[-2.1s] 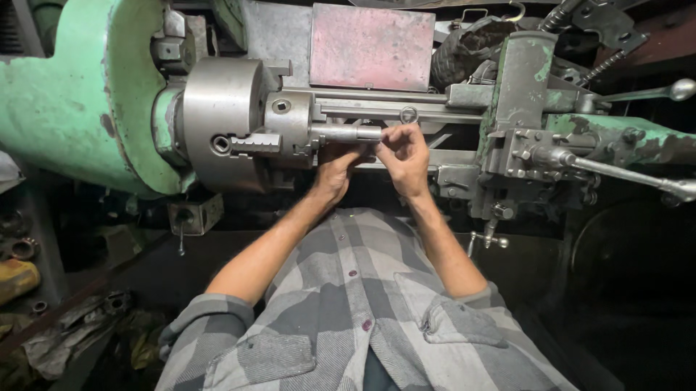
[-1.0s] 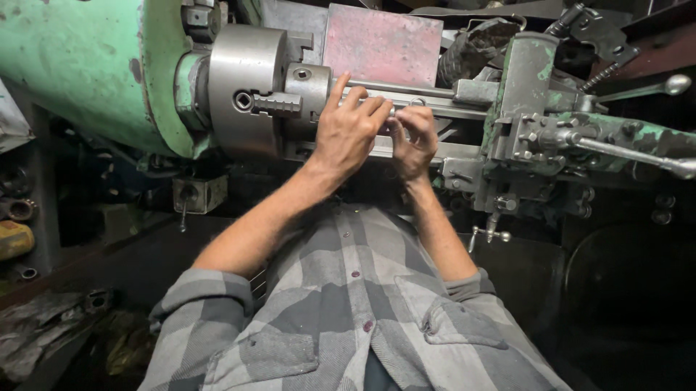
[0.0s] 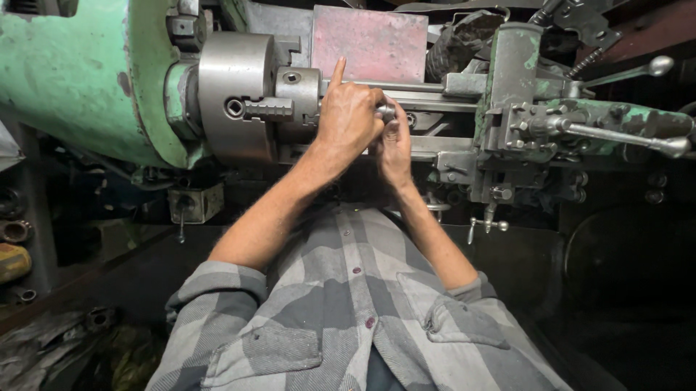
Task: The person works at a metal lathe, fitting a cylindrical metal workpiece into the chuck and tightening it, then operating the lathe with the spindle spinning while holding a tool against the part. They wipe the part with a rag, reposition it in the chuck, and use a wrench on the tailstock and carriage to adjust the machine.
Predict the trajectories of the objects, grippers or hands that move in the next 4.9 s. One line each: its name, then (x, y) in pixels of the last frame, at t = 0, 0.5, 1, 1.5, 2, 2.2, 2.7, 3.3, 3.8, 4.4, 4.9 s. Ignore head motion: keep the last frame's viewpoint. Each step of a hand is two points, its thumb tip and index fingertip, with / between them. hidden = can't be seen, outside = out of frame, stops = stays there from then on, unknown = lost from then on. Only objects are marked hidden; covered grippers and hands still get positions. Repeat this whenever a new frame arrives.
left hand: (376, 109)/(377, 102) (376, 109)/(379, 103) (381, 107)/(380, 102) (386, 110)/(384, 101) (375, 110)/(376, 95) (375, 109)/(378, 88) (377, 109)/(376, 78) (384, 112)/(377, 79) (391, 115)/(379, 82) (392, 110)/(384, 85) (396, 109)/(382, 79)
right hand: (397, 125)/(387, 100) (389, 122)/(386, 95) (392, 122)/(379, 102) (394, 121)/(384, 96) (395, 123)/(387, 94) (395, 122)/(387, 94) (396, 118)/(385, 94) (400, 114)/(385, 96) (400, 116)/(385, 99) (401, 113)/(387, 96) (400, 110)/(387, 98)

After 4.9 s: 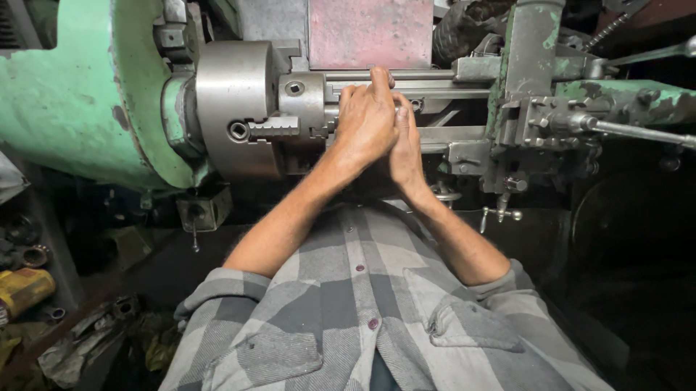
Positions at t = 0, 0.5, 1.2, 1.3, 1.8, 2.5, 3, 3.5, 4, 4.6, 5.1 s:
small metal switch lever: (195, 236) (195, 236) (197, 219) (198, 218) (197, 220) (198, 220) (198, 220) hidden hidden hidden hidden
left hand: (401, 109)/(386, 79) (398, 112)/(391, 78) (228, 206)/(171, 196) (227, 200)/(173, 197) (226, 198)/(175, 193) (227, 199)/(175, 200) (225, 200)/(178, 201) stops
right hand: (406, 110)/(390, 95) (408, 109)/(386, 100) (400, 129)/(381, 141) (400, 130)/(380, 142) (397, 131)/(382, 146) (394, 132)/(383, 155) (393, 130)/(376, 148) (391, 130)/(377, 148) (389, 131)/(375, 147) (386, 129)/(382, 147) (387, 130)/(385, 145)

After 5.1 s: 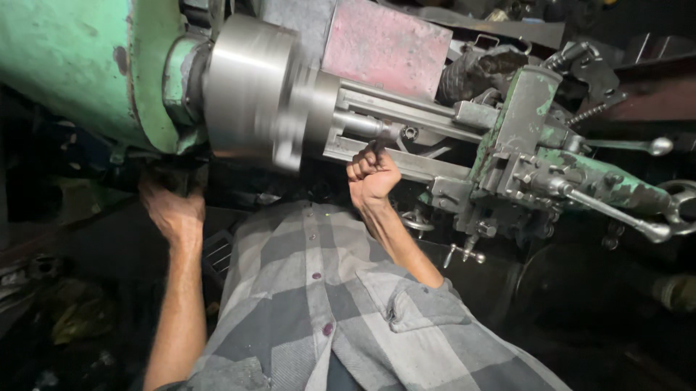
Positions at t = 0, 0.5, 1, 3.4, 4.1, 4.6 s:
metal connecting rod with ring ends: (383, 141) (422, 148) (511, 241) (358, 307) (247, 327) (237, 343)
dark grey rag: hidden hidden hidden outside (334, 385) outside
left hand: (202, 174)/(148, 167) (190, 177)/(150, 166) (115, 219)/(123, 210) (352, 307)/(377, 315) (253, 332)/(265, 325) (244, 350)/(254, 344)
right hand: (380, 148)/(374, 161) (423, 152)/(414, 166) (519, 236)/(484, 235) outside (353, 381)/(351, 360) outside

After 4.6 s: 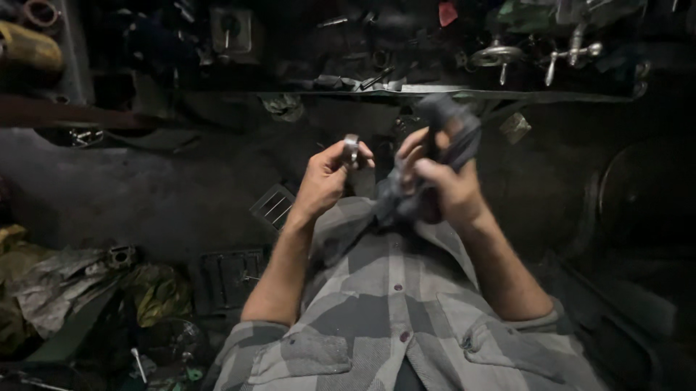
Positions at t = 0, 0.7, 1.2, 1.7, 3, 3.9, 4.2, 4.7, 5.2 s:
metal connecting rod with ring ends: (350, 157) (376, 127) (379, 72) (424, 76) (378, 88) (481, 89) (476, 40) (476, 22) (451, 50)
dark grey rag: (419, 174) (378, 178) (434, 159) (423, 138) (389, 159) (544, 139) (615, 62) stops
left hand: (359, 161)/(368, 158) (361, 137)/(384, 120) (370, 90)/(387, 64) (416, 75)/(419, 80) (390, 95)/(392, 92) (500, 108)/(494, 110) (494, 56)/(487, 61) (491, 30)/(489, 37) (461, 60)/(464, 63)
right hand: (419, 168)/(407, 156) (418, 153)/(403, 136) (481, 139)/(457, 135) (465, 116)/(471, 96) (442, 182)/(446, 176) (685, 76)/(676, 80) (667, 17)/(673, 15) outside outside

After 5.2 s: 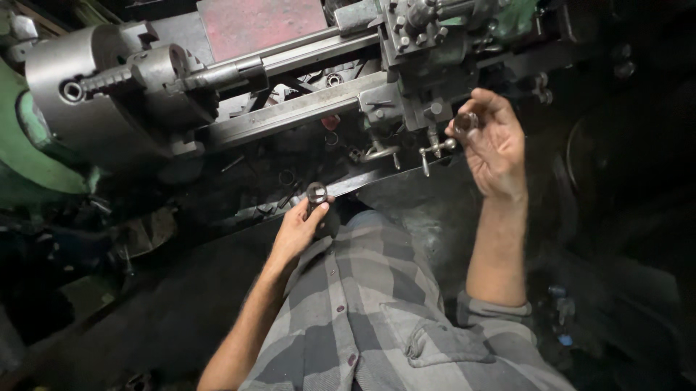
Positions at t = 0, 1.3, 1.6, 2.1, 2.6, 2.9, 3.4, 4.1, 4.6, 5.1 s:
metal connecting rod with ring ends: (315, 199) (311, 279) (316, 285) (324, 283) (327, 273) (314, 267) (309, 271) (319, 260) (333, 251) (335, 251)
small needle roller bearing: (465, 125) (383, 268) (395, 286) (327, 293) (326, 286) (414, 185) hidden hidden hidden hidden
shiny steel pin: (434, 110) (434, 110) (434, 110) (434, 110) (434, 110) (434, 110) (440, 116) (401, 276) (361, 247) (342, 254)
left hand: (326, 206)/(332, 202) (322, 289)/(315, 253) (323, 297)/(315, 257) (328, 296)/(321, 258) (330, 280)/(330, 250) (320, 270)/(322, 249) (315, 275)/(314, 250) (325, 267)/(325, 240) (338, 260)/(332, 232) (341, 260)/(336, 232)
right hand: (466, 132)/(476, 94) (389, 278)/(384, 264) (395, 298)/(387, 289) (332, 299)/(328, 289) (333, 296)/(324, 280) (405, 182)/(407, 174) (439, 120)/(443, 110) (396, 293)/(387, 283) (353, 268)/(358, 250) (338, 273)/(338, 256)

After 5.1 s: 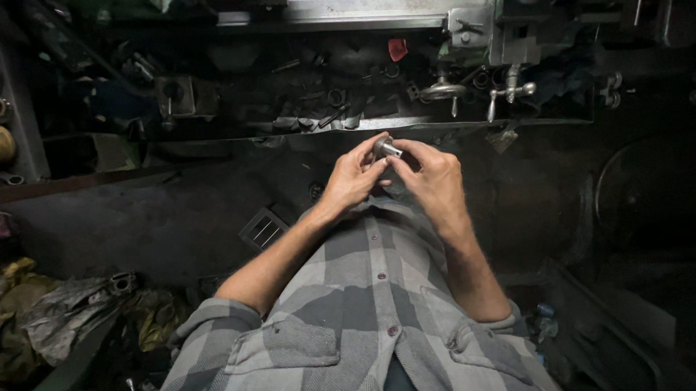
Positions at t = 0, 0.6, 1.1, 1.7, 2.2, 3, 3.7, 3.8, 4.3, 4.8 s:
metal connecting rod with ring ends: (382, 152) (393, 141) (404, 169) (404, 198) (376, 255) (395, 238) (421, 145) (443, 130) outside outside
shiny steel pin: (393, 151) (407, 146) (430, 170) (432, 199) hidden hidden hidden hidden hidden hidden
left hand: (386, 161)/(388, 134) (396, 155)/(399, 116) (410, 176)/(417, 160) (403, 198)/(419, 188) (388, 270)/(406, 255) (399, 243)/(412, 219) (423, 146)/(424, 109) (445, 132)/(452, 90) outside outside
right hand: (391, 157)/(396, 139) (405, 140)/(407, 126) (484, 120)/(420, 152) (477, 171)/(413, 192) (399, 282)/(388, 275) (432, 220)/(403, 229) (433, 165)/(408, 176) (446, 154)/(424, 165) outside outside

